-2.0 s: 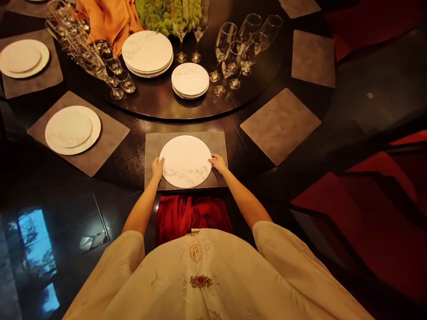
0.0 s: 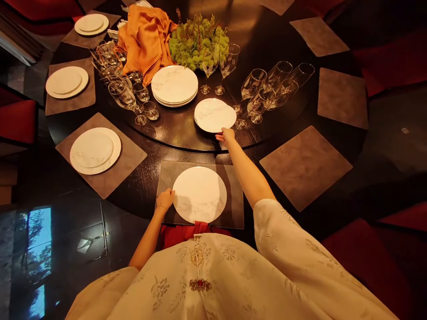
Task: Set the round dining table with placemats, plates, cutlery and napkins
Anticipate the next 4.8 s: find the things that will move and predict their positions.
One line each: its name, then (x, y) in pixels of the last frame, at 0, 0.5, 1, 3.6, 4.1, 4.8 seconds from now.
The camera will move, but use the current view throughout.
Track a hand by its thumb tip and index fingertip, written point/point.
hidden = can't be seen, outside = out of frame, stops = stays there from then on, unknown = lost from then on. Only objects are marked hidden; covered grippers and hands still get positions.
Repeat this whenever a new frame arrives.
small white plate: (216, 116) (208, 189) (199, 196) (205, 203) stops
large white plate: (174, 84) (174, 84) (174, 84) (224, 93) (251, 96) (320, 175)
dark round lazy Susan: (202, 52) (202, 52) (202, 52) (227, 60) (229, 58) (236, 61)
left hand: (174, 190)/(173, 192) (188, 184)/(188, 180) (184, 198)/(183, 201) (270, 150)/(267, 139) (270, 152)/(263, 143) (288, 170)/(293, 170)
right hand: (221, 130)/(219, 129) (213, 169)/(217, 172) (216, 198)/(220, 199) (236, 104)/(234, 109) (269, 103)/(268, 100) (340, 144)/(336, 147)

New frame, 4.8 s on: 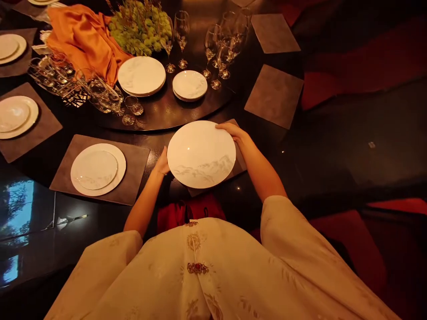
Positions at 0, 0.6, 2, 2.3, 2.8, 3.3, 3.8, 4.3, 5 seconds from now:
large white plate: (202, 155) (220, 153) (219, 160) stops
small white plate: (189, 84) (189, 84) (189, 84) (194, 84) (195, 84) (207, 120) (216, 157) (215, 158) (221, 161)
dark round lazy Susan: (147, 40) (147, 40) (147, 40) (147, 40) (147, 40) (147, 40) (147, 40) (147, 40) (158, 33)
left hand: (167, 145)/(180, 148) (196, 163)/(198, 161) (199, 176)/(197, 173) (199, 176)/(198, 173) (192, 162)/(190, 158) (200, 135)/(199, 134) (202, 169)/(201, 169) (203, 171)/(202, 172) (194, 148)/(191, 150)
right hand: (216, 126)/(214, 129) (234, 138)/(231, 140) (211, 109)/(212, 113) (202, 97)/(201, 100) (203, 96)/(202, 98) (215, 134)/(215, 137) (230, 156)/(228, 155) (231, 154)/(230, 156) (223, 106)/(223, 107)

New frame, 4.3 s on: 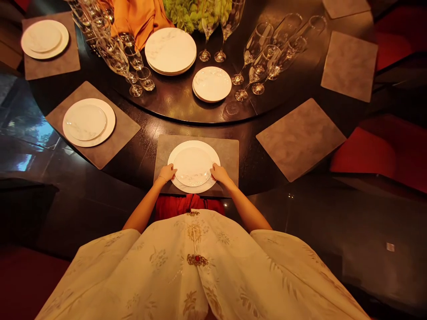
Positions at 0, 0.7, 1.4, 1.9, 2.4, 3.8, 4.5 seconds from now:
large white plate: (170, 50) (170, 50) (170, 50) (214, 66) (234, 61) (309, 143) (310, 144)
dark round lazy Susan: (199, 20) outside (229, 3) (246, 3) (251, 3) (261, 19) (261, 19)
left hand: (177, 171)/(174, 172) (178, 146)/(176, 146) (228, 125)/(227, 116) (261, 118)/(257, 111) (277, 110)/(274, 104) (292, 157)/(293, 158) (293, 163)/(294, 164)
right hand: (212, 170)/(211, 171) (235, 118)/(234, 120) (276, 107)/(275, 112) (241, 74)/(240, 84) (261, 69)/(261, 68) (333, 132)/(323, 129) (331, 131)/(316, 128)

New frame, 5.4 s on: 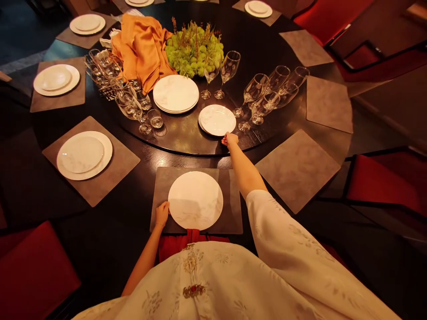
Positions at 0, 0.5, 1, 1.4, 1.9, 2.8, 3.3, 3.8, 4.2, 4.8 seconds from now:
small white plate: (218, 120) (208, 154) (197, 193) (195, 200) (195, 200) (199, 208) stops
large white plate: (175, 92) (175, 92) (175, 92) (175, 92) (175, 92) (175, 92) (175, 92) (213, 105) (244, 99) (305, 145)
dark round lazy Susan: (197, 62) (197, 62) (197, 62) (197, 62) (198, 74) (213, 66) (219, 67) (220, 68) (224, 68) (225, 73)
left hand: (169, 203)/(171, 207) (162, 194)/(162, 191) (179, 203)/(179, 202) (180, 212)/(177, 214) (181, 214)/(179, 215) (215, 160)/(214, 149) (245, 154)/(244, 143) (270, 141)/(266, 136) (282, 134)/(278, 127) (309, 152)/(299, 150)

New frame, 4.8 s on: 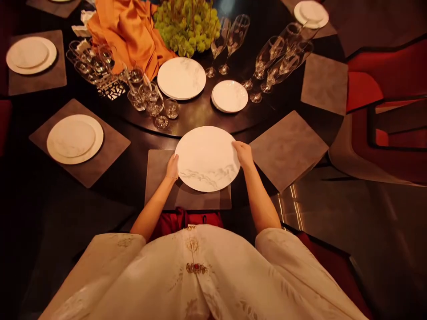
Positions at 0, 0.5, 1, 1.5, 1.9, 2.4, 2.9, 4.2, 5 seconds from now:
large white plate: (207, 158) (185, 183) (187, 182) (189, 188) stops
small white plate: (230, 95) (230, 95) (230, 95) (230, 95) (230, 102) (209, 160) (185, 185) (191, 190) (191, 190)
dark round lazy Susan: (190, 43) (190, 43) (190, 43) (190, 43) (190, 43) (190, 43) (190, 43) (190, 43) (206, 44)
left hand: (181, 154)/(184, 152) (163, 181)/(163, 185) (165, 182)/(164, 184) (167, 184)/(166, 186) (156, 184)/(157, 183) (194, 177)/(194, 175) (171, 190)/(168, 191) (166, 189)/(164, 191) (227, 142)/(226, 130)
right hand: (237, 144)/(236, 147) (206, 169)/(204, 169) (206, 167)/(205, 167) (228, 127)/(225, 132) (239, 115)/(240, 116) (207, 179)/(209, 171) (202, 192)/(205, 192) (220, 162)/(220, 166) (244, 130)/(245, 136)

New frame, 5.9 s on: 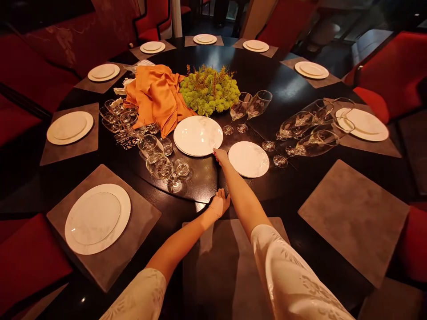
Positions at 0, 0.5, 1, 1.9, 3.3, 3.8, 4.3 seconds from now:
large white plate: (190, 129) (211, 141) (244, 198) (228, 264) (235, 277) stops
small white plate: (248, 159) (248, 159) (248, 159) (248, 159) (265, 180) (239, 278) (233, 276)
dark round lazy Susan: (211, 104) (211, 105) (209, 117) stops
left hand: (226, 201)/(229, 195) (233, 203)/(235, 194) (223, 218)/(222, 209) (200, 267)/(200, 260) (198, 262)/(192, 254) (215, 290)/(216, 292) (209, 283)/(208, 284)

